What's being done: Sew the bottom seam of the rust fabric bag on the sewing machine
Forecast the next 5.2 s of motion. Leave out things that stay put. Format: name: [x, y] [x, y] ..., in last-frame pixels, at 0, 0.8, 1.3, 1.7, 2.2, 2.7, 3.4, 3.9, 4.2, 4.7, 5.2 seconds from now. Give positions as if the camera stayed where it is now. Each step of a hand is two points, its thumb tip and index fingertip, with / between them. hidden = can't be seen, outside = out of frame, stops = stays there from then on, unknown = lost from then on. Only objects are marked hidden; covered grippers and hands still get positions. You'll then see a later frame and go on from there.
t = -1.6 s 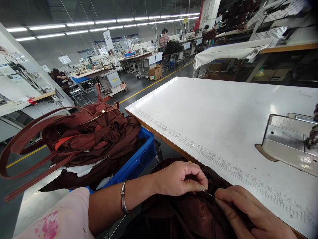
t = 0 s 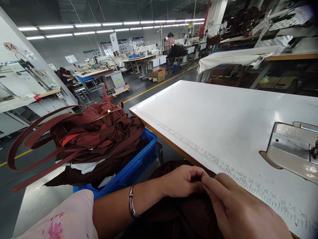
dark rust fabric bag: [183, 211] [184, 213] [186, 216] [186, 216] [188, 217] [190, 219] [191, 218] [191, 221] [192, 218] [192, 220] [190, 224]
left hand: [213, 189]/[207, 188] [211, 192]/[212, 192] [206, 190]/[210, 192] [207, 195]/[209, 193] [205, 193]/[208, 193] [205, 195]/[212, 195] [207, 196]/[212, 195] [207, 201]/[212, 200] [211, 198]/[216, 198] [208, 199]/[213, 199] [209, 200]/[213, 202]
right hand: [214, 189]/[203, 187] [216, 193]/[209, 193] [219, 200]/[202, 195] [218, 203]/[208, 206] [216, 194]/[201, 195] [218, 199]/[203, 195] [217, 195]/[207, 196] [219, 200]/[205, 197] [222, 200]/[209, 199] [220, 199]/[212, 202] [216, 195]/[212, 202]

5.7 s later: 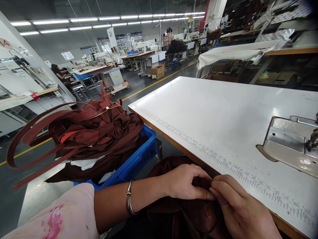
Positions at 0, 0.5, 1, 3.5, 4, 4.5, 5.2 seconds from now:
dark rust fabric bag: [191, 210] [191, 215] [190, 217] [200, 208] [193, 209] [194, 211] [195, 211]
left hand: [218, 199]/[216, 190] [210, 197]/[206, 196] [206, 196]/[201, 197] [209, 195]/[205, 187] [210, 198]/[211, 189] [212, 203]/[207, 195] [212, 196]/[216, 188]
right hand: [221, 188]/[211, 191] [214, 189]/[205, 193] [207, 191]/[198, 192] unknown

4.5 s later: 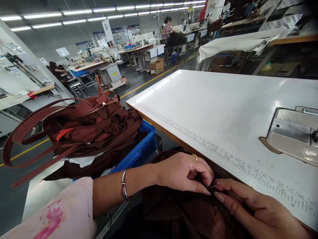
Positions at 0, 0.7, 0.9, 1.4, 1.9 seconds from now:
left hand: [213, 198]/[208, 189] [213, 190]/[218, 182] [212, 191]/[219, 183] [211, 188]/[215, 183] [209, 190]/[208, 186]
right hand: [215, 195]/[207, 184] [216, 189]/[209, 193] [217, 189]/[207, 189] [219, 190]/[215, 195] [217, 188]/[214, 195]

